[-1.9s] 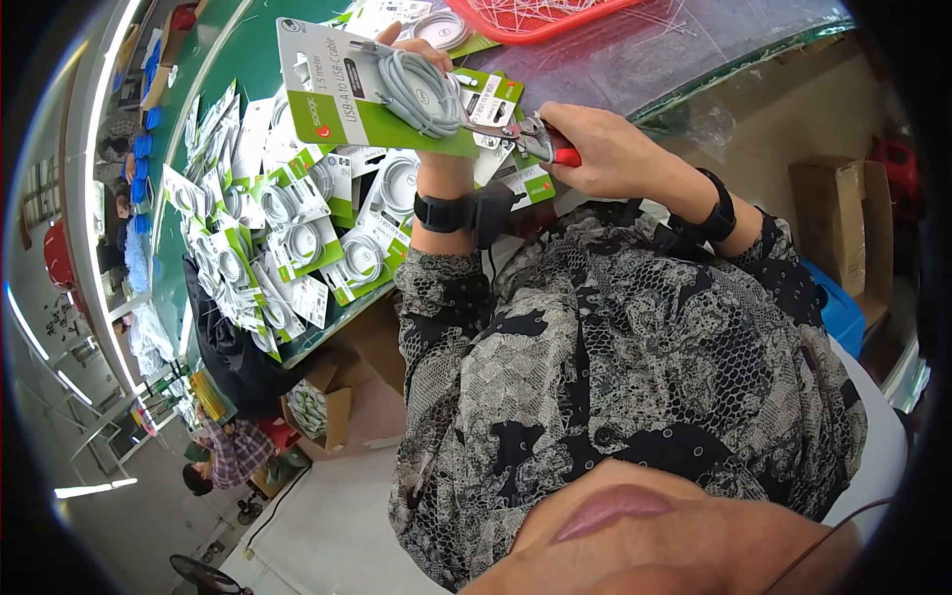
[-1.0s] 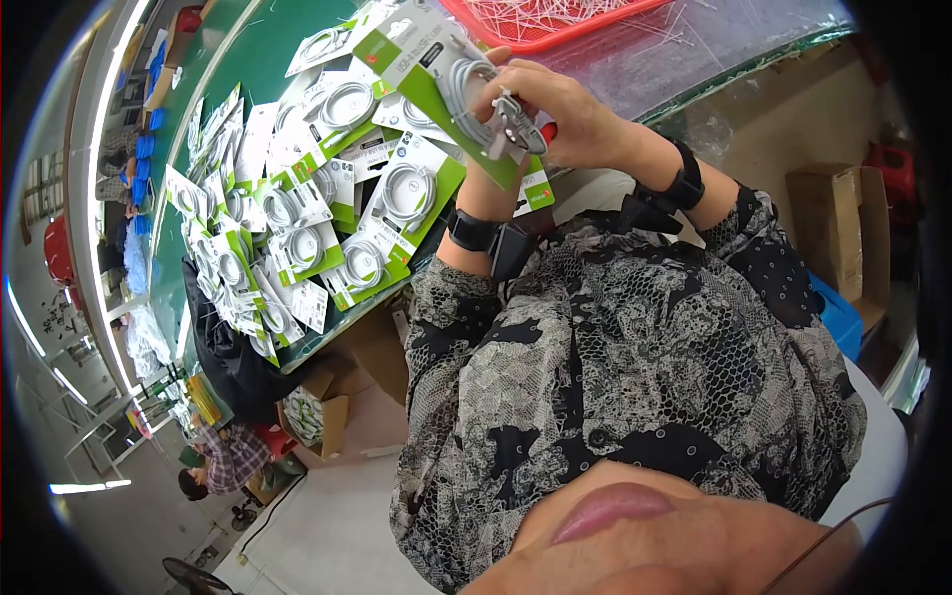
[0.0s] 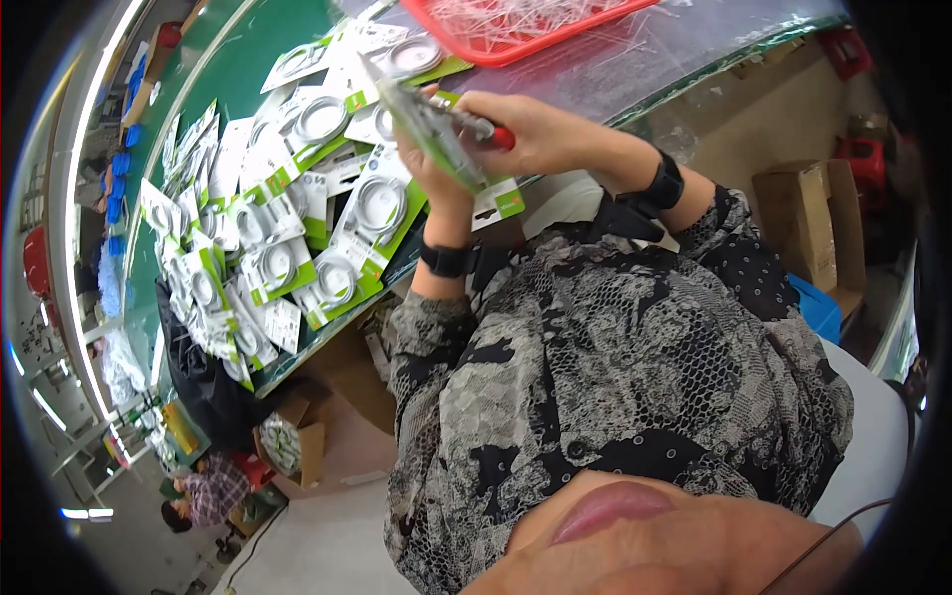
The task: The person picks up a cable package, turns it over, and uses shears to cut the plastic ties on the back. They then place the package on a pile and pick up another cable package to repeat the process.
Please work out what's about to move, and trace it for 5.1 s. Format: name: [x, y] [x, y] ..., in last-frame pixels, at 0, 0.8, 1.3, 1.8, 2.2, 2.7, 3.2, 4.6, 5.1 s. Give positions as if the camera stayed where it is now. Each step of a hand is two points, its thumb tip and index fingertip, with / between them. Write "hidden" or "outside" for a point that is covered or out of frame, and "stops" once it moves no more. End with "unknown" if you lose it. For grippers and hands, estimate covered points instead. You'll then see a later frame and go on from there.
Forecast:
red-handled shears: [476, 126] outside [533, 151] [538, 203] [526, 194] [517, 193] [493, 149] [466, 65] [571, 69]
green and white cable package: [424, 126] [381, 323] [392, 393] hidden hidden hidden hidden hidden hidden
green and white cable package: [376, 207] [376, 207] [376, 207] [376, 207] [376, 207] [353, 203] [393, 160] [461, 94] [439, 85]
left hand: [434, 113]/[425, 90] [348, 315]/[372, 281] [396, 393]/[383, 391] [346, 300]/[332, 285] [327, 282]/[320, 256] [399, 237]/[328, 186] [329, 202]/[394, 109] [436, 97]/[497, 60] [376, 93]/[452, 41]
right hand: [474, 164]/[456, 129] [516, 9]/outside [558, 165]/[517, 155] [544, 227]/[520, 209] [530, 220]/[507, 203] [523, 226]/[497, 206] [524, 170]/[514, 122] [475, 76]/[480, 41] [572, 87]/[574, 53]

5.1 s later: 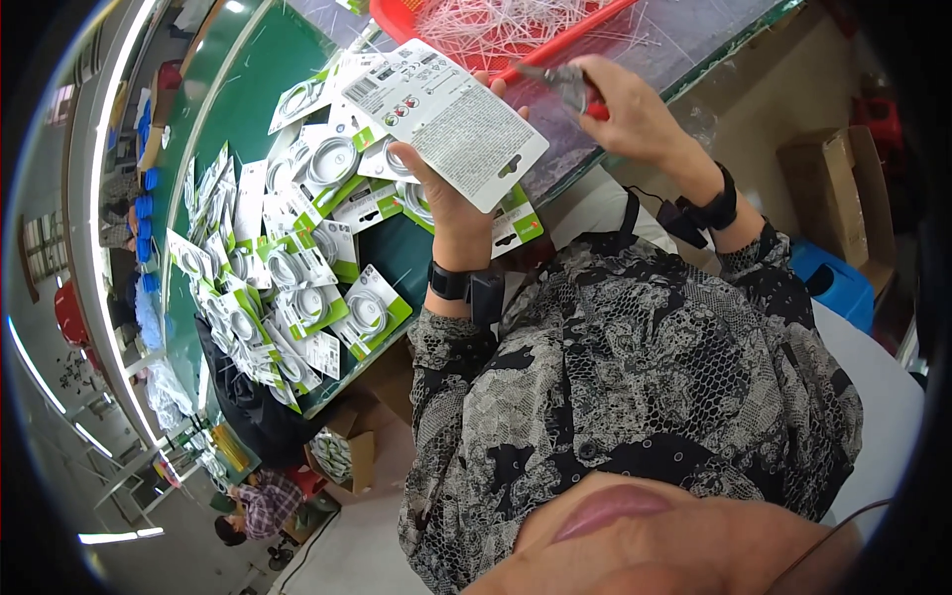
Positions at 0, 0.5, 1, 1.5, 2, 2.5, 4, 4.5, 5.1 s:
red-handled shears: [570, 85] [553, 76] [555, 52] [556, 62] [564, 101] [577, 119] [576, 89] [592, 53] outside
green and white cable package: [443, 122] [471, 91] [489, 84] [504, 98] [506, 92] [524, 104] [481, 74] [532, 90] [489, 176]
left hand: [381, 150]/[446, 77] [418, 100]/[479, 46] [455, 84]/[513, 51] [473, 92]/[529, 71] [465, 88]/[529, 54] [515, 93]/[506, 61] [502, 123]/[492, 102] [524, 118]/[495, 71] [474, 194]/[458, 158]
right hand: [574, 103]/[570, 67] [572, 95]/[567, 58] [571, 78]/[574, 45] [574, 83]/[578, 53] [584, 121]/[578, 79] [578, 139]/[582, 110] [591, 112]/[595, 75] [598, 58]/[579, 31] outside

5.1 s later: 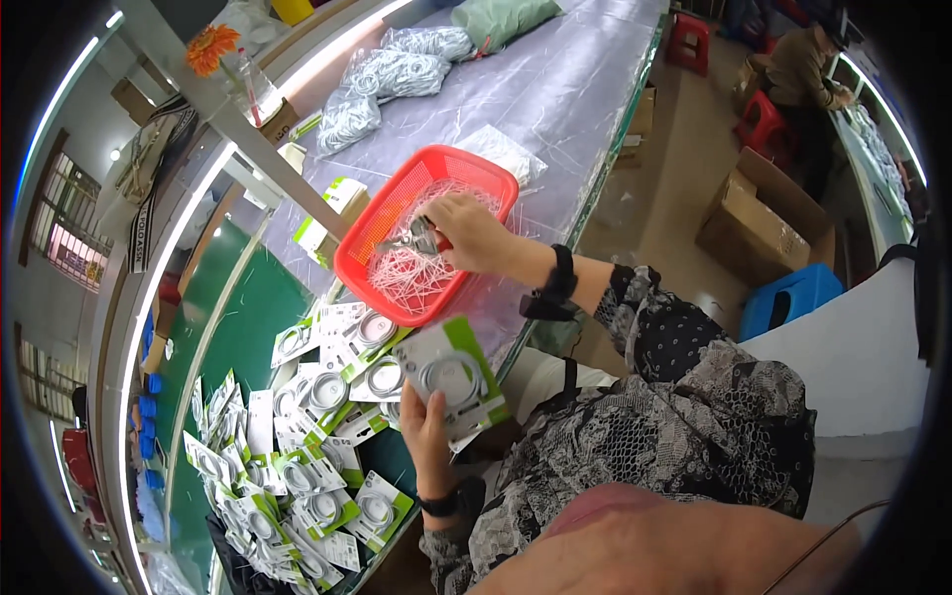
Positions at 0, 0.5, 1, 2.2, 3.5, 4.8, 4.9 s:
red-handled shears: [421, 237] [472, 286] [476, 325] [467, 346] [489, 335] [478, 313] [482, 314]
green and white cable package: [451, 379] [465, 551] hidden hidden hidden hidden hidden
green and white cable package: [382, 378] [382, 378] [382, 378] [424, 374] [431, 367] [449, 334] [452, 334]
left hand: [439, 394]/[423, 370] [455, 558]/[443, 550] [406, 450]/[381, 442] [393, 367]/[388, 342] [392, 353]/[414, 317] [440, 310]/[440, 286] [439, 309]/[440, 285]
right hand: [446, 241]/[432, 224] [462, 316]/[443, 292] [477, 353]/[456, 326] [488, 352]/[462, 327] [512, 332]/[491, 313] [500, 321]/[495, 301] [502, 321]/[498, 302]

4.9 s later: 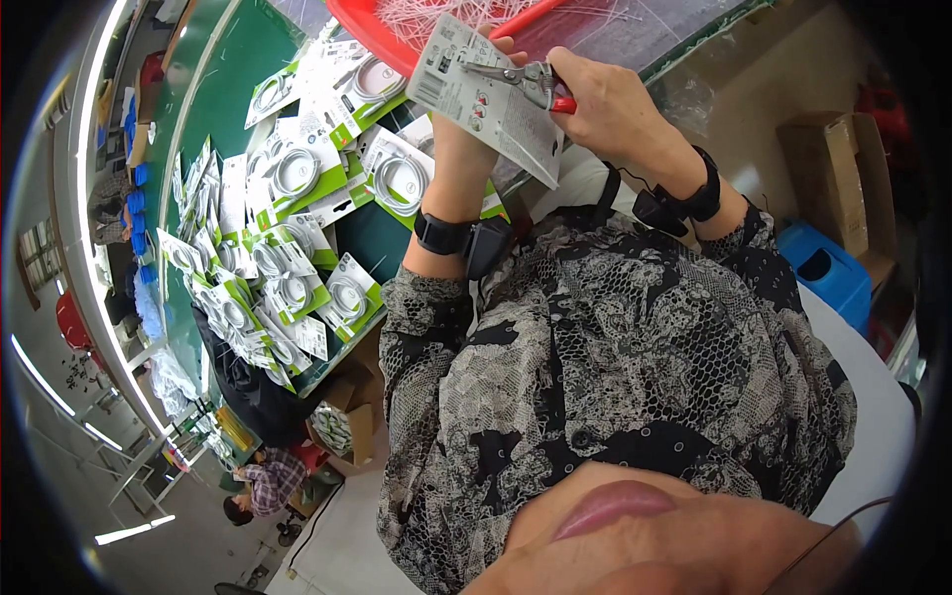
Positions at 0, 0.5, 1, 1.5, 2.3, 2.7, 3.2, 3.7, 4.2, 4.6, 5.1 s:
red-handled shears: [534, 83] [553, 119] [535, 111] [544, 62] [532, 80] [498, 46] [523, 58] [564, 80] [559, 115] [436, 202] [448, 156]
green and white cable package: [485, 101] [472, 95] [453, 106] [459, 83] [452, 90] [478, 108] [385, 316] hidden hidden hidden hidden
green and white cable package: [347, 296] [347, 296] [347, 296] [347, 296] [347, 296] [347, 296] [347, 296] [347, 296] [371, 323] [329, 256] [345, 213]
left hand: [473, 61]/[481, 30] [449, 54]/[476, 28] [434, 75]/[419, 54] [444, 103]/[411, 78] [456, 114]/[391, 90] [474, 134]/[426, 95] [380, 337]/[336, 315] [392, 345]/[369, 337] [404, 337]/[382, 332] [383, 266]/[351, 267] [403, 223]/[380, 212]
right hand: [560, 101]/[564, 75] [583, 127]/[572, 93] [558, 127]/[560, 101] [565, 77]/[572, 51] [544, 100]/[546, 69] [482, 74]/[473, 38] outside [545, 136]/[501, 52] [540, 167]/[518, 97] [471, 202]/[413, 163] [490, 147]/[430, 106]

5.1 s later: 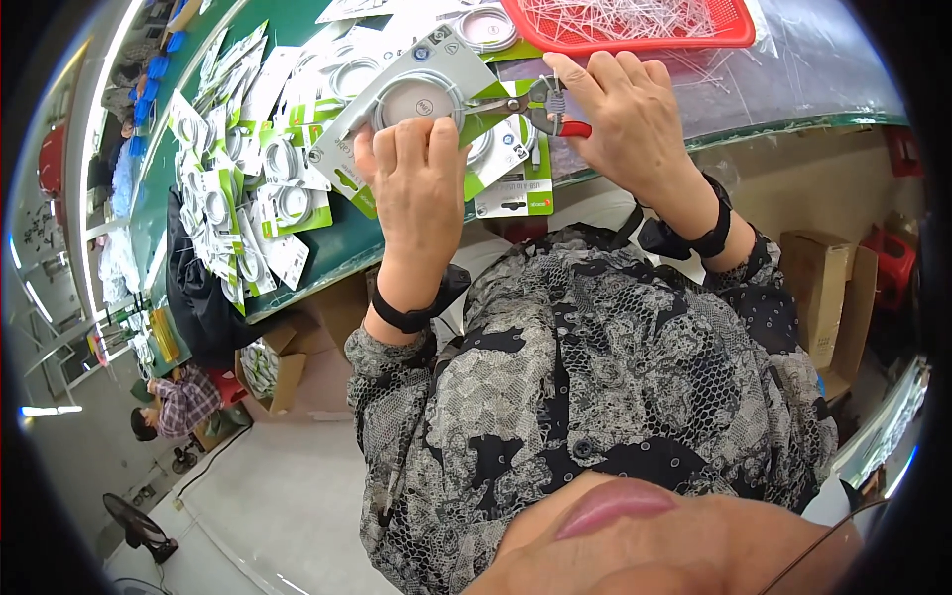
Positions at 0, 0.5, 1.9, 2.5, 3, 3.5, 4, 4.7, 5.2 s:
red-handled shears: [541, 106] [534, 67] [599, 69] [618, 78] [617, 55] [626, 64] [623, 86] [642, 53] [668, 91]
green and white cable package: [412, 113] [429, 119] [505, 67] [546, 68] [571, 76] [579, 83] [586, 72] [376, 312] hidden
left hand: [464, 150]/[454, 126] [479, 143]/[467, 119] [440, 49]/[468, 31] [494, 34]/[519, 26] [528, 43]/[550, 41] [539, 43]/[560, 44] [549, 31]/[572, 32] [386, 328]/[376, 317] [444, 237]/[432, 218]
right hand: [578, 118]/[555, 53] [547, 99]/[543, 57] [631, 95]/[632, 60] [647, 107]/[645, 78] [644, 81]/[643, 49] [650, 97]/[649, 65] [653, 109]/[650, 75] [634, 78]/[650, 62] [645, 106]/[650, 84]

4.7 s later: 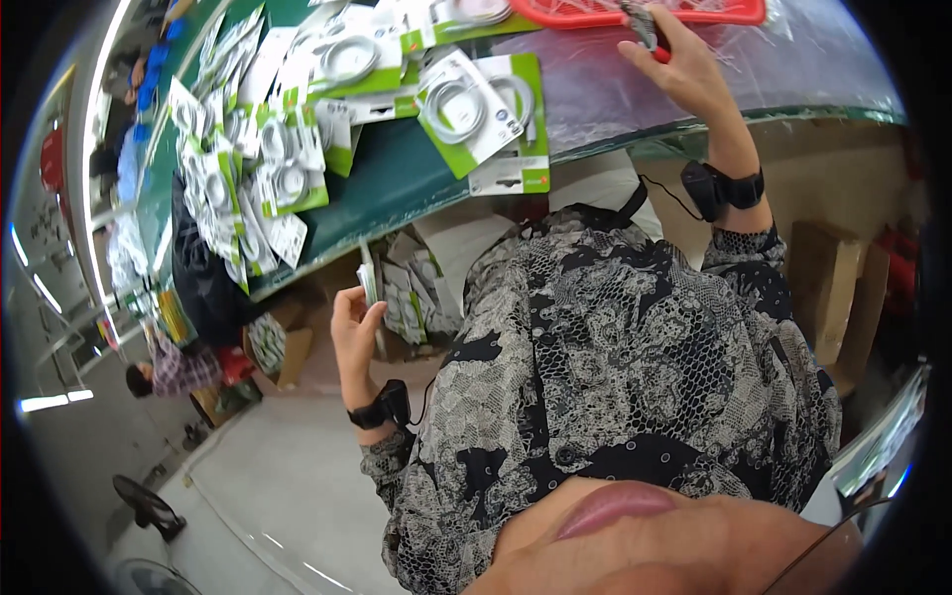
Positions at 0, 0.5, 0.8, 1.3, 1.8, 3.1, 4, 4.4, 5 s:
red-handled shears: [643, 27] [670, 67] [658, 91] [639, 86] [562, 88] [621, 53] [615, 61] [624, 68] [670, 59]
green and white cable package: [463, 112] [463, 112] [456, 92] [455, 156] [438, 76] outside outside outside outside
left hand: [379, 303]/[370, 291] [437, 211]/[425, 193] [498, 107]/[475, 77] [428, 145]/[406, 128] [425, 67]/[482, 44] outside outside outside outside
right hand: [634, 52]/[651, 37] [645, 82]/[652, 59] [643, 106]/[648, 81] [626, 103]/[635, 76] [592, 107]/[583, 66] [638, 74]/[646, 53] [630, 81]/[640, 61] [628, 87]/[642, 67] [666, 75]/[685, 64]

